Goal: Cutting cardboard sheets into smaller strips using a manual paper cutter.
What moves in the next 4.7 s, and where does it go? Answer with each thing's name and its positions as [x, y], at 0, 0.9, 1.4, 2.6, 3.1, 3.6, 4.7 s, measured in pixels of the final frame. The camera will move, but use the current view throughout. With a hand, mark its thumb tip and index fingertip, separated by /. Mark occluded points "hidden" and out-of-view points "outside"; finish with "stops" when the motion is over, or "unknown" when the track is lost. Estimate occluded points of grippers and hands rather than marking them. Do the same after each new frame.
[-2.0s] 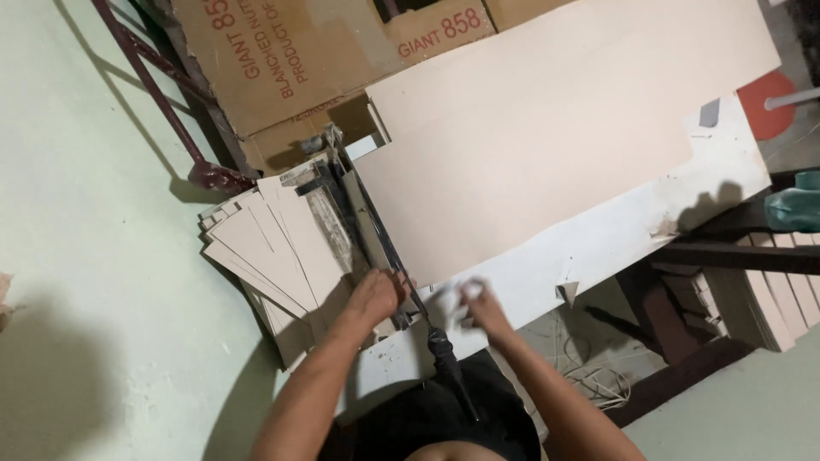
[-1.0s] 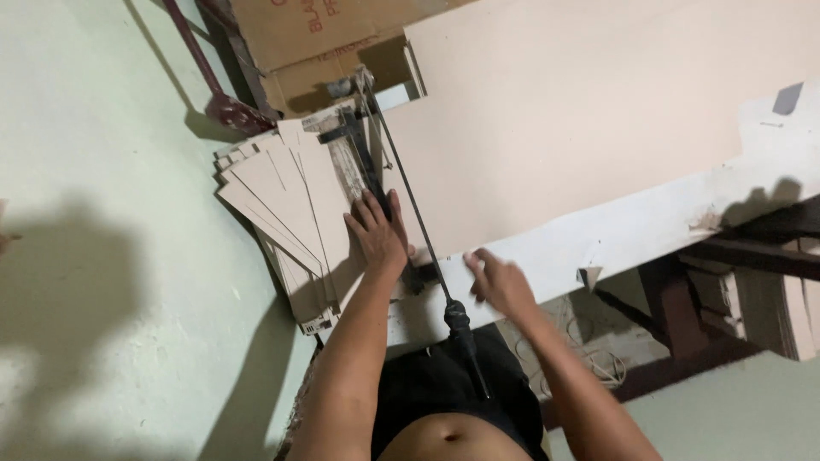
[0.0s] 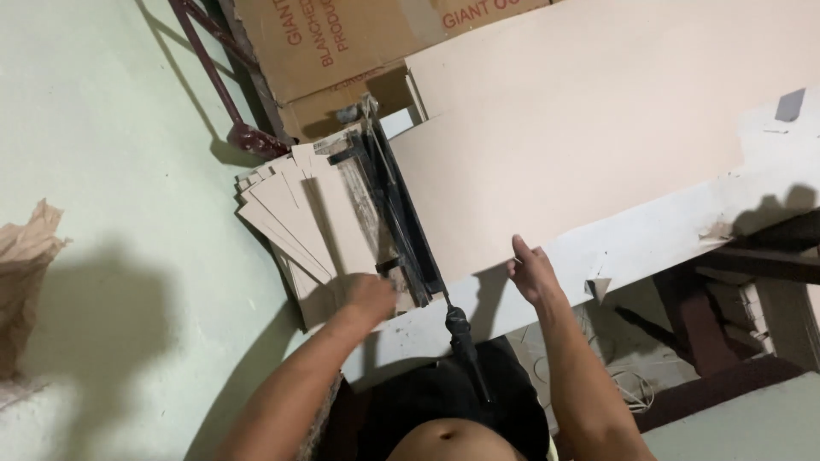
beige cardboard sheet: [570, 166] [540, 168] stops
narrow cardboard strip: hidden hidden [392, 201] [335, 224] hidden hidden hidden
narrow cardboard strip: hidden hidden hidden hidden [404, 222] [392, 220] [337, 222]
left hand: [388, 300]/[387, 307] [415, 263]/[387, 207] [398, 238]/[409, 238] [420, 265]/[394, 208] [418, 263]/[397, 211] [413, 292]/[411, 298] [420, 264]/[393, 211]
right hand: [513, 241]/[516, 257] [437, 356]/[457, 301] [462, 320]/[465, 294] [435, 360]/[461, 302] [469, 327]/[460, 300] [509, 255]/[519, 256] [442, 362]/[460, 306]

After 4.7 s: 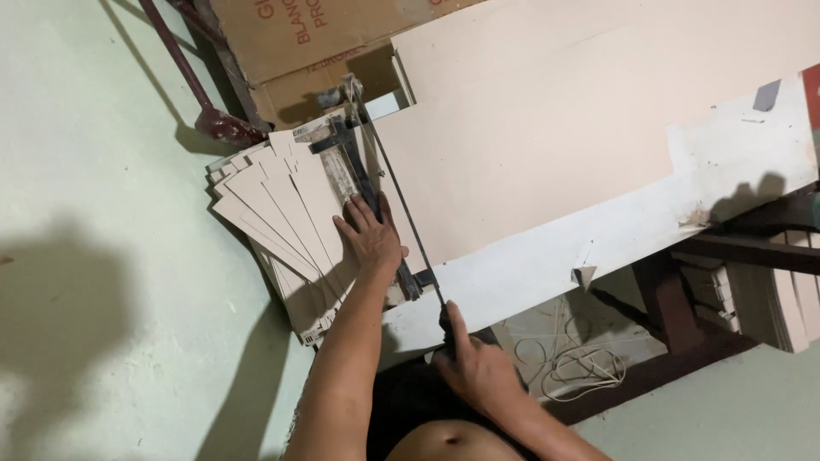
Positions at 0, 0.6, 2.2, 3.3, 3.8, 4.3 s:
beige cardboard sheet: [528, 156] [528, 156] [528, 156] [508, 149] [502, 159] [506, 160]
narrow cardboard strip: hidden hidden hidden hidden [394, 211] [344, 213]
left hand: [409, 254]/[380, 198] [401, 248]/[414, 240] [380, 218]/[392, 216] [409, 256]/[378, 208] [412, 255]/[384, 199] [391, 294]/[391, 295]
right hand: [436, 356]/[453, 298] [488, 282]/[494, 274] [461, 334]/[465, 298] [468, 260]/[472, 271] [442, 325]/[450, 288] [522, 251]/[515, 245]

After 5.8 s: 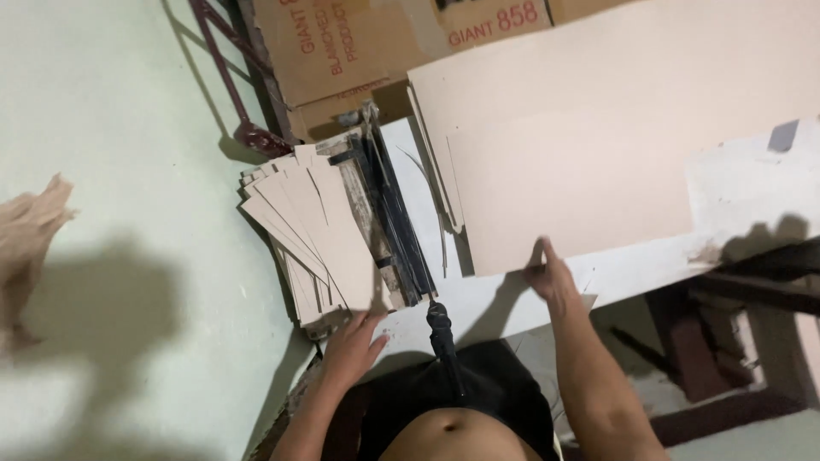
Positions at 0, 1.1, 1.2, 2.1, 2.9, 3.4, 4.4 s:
beige cardboard sheet: [570, 190] [493, 173] [483, 171] [500, 174] [486, 177] [479, 180] [460, 182]
narrow cardboard strip: hidden hidden hidden [373, 218] [331, 206] hidden hidden
left hand: [386, 336]/[386, 316] [403, 254]/[382, 212] [406, 254]/[384, 208] [399, 284]/[397, 297] [407, 250]/[383, 201] [402, 256]/[382, 203] [387, 230]/[403, 228]
right hand: [541, 242]/[538, 259] [459, 265]/[464, 281] [441, 268]/[448, 271] [501, 234]/[497, 248] [457, 242]/[437, 268] [433, 259]/[421, 278] [434, 315]/[448, 298]

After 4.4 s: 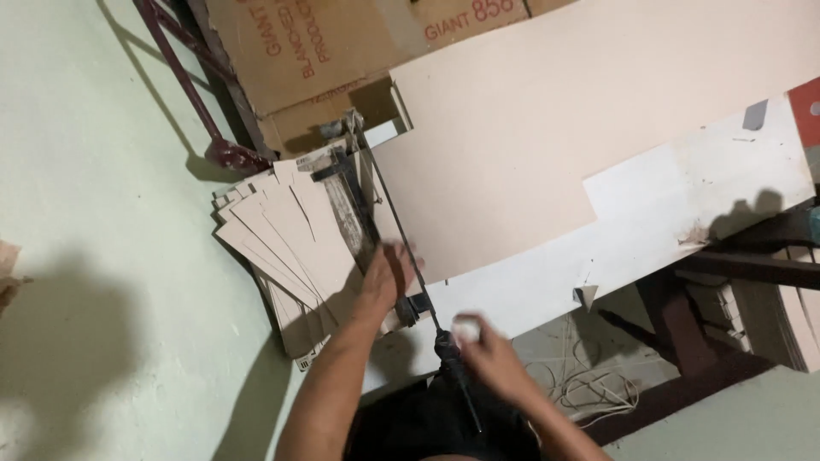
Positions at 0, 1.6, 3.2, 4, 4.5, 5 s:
paper cutter blade arm with black handle: [446, 344] [449, 340] [449, 340] [449, 340] [440, 318] [447, 336]
beige cardboard sheet: [484, 186] [484, 186] [484, 186] [447, 196] [460, 201] [460, 201]
narrow cardboard strip: hidden hidden hidden hidden [384, 215] [364, 232]
left hand: [384, 238]/[400, 234] [412, 261]/[415, 264] [420, 277]/[417, 271] [408, 275]/[381, 220] [400, 273]/[378, 218] [397, 306]/[395, 308]
right hand: [454, 331]/[463, 308] [467, 304]/[471, 305] [468, 306]/[461, 315] [463, 267]/[462, 290] [436, 345]/[445, 312] [488, 264]/[497, 266]

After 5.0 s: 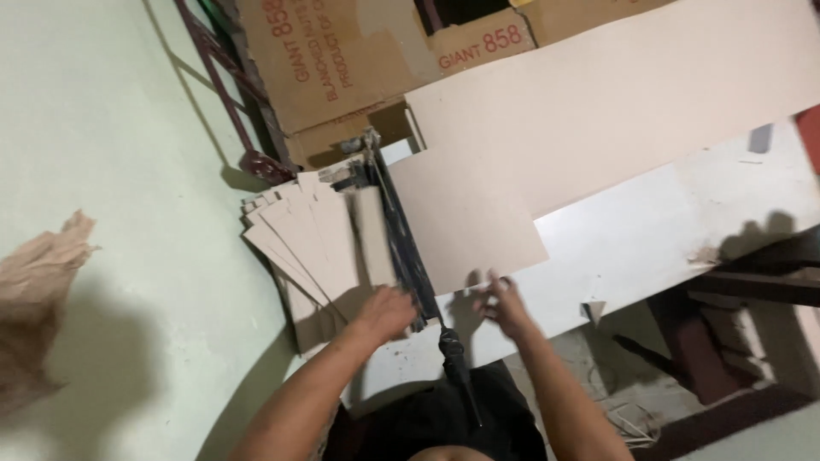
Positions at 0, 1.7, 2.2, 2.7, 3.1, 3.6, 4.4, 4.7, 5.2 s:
beige cardboard sheet: [466, 215] [466, 215] [457, 237] [439, 220] [443, 218] [443, 218] [432, 221] stops
narrow cardboard strip: [373, 241] [341, 238] hidden hidden hidden hidden hidden hidden hidden
narrow cardboard strip: hidden [398, 233] [342, 245] [341, 248] hidden hidden hidden hidden hidden
left hand: [402, 312]/[400, 314] [415, 271]/[418, 260] [376, 321]/[381, 307] [416, 287]/[392, 238] [414, 287]/[394, 228] [399, 260]/[404, 265] [417, 274]/[396, 231] [413, 279]/[384, 239] [414, 280]/[392, 226]
right hand: [489, 273]/[499, 277] [449, 353]/[454, 323] [516, 271]/[522, 255] [491, 263]/[498, 237] [437, 374]/[455, 323] [462, 336]/[464, 311] [481, 276]/[483, 250] [475, 279]/[483, 251] [447, 360]/[453, 318]

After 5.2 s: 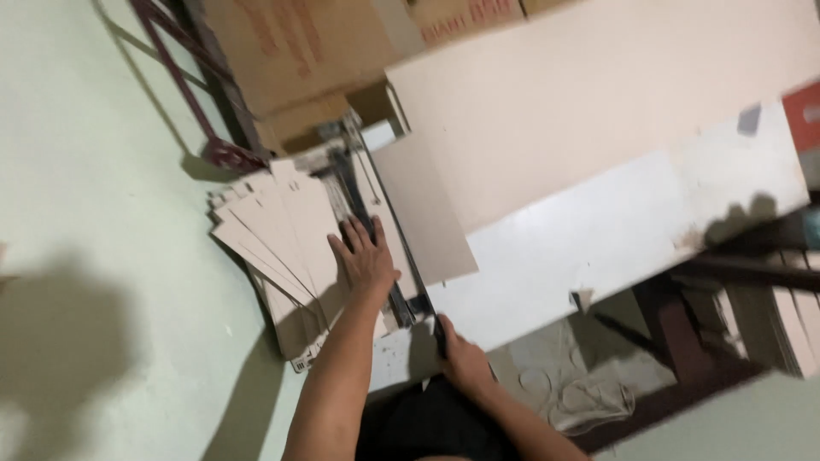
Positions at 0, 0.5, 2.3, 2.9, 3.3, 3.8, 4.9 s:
beige cardboard sheet: [425, 209] [420, 200] [417, 204] [420, 223] [397, 212] stops
narrow cardboard strip: [384, 224] [363, 227] [323, 228] hidden hidden hidden hidden
narrow cardboard strip: hidden hidden [375, 225] [325, 227] [314, 226] hidden hidden
left hand: [401, 266]/[376, 209] [394, 303]/[390, 307] [402, 288]/[401, 299] [371, 303]/[374, 286] [395, 256]/[378, 218] [393, 263]/[372, 222] [386, 232]/[391, 237]
right hand: [438, 348]/[443, 305] [468, 262]/[474, 231] [442, 275]/[459, 261] [453, 268]/[457, 260] [438, 263]/[432, 243] [465, 237]/[471, 233] [441, 312]/[442, 301]

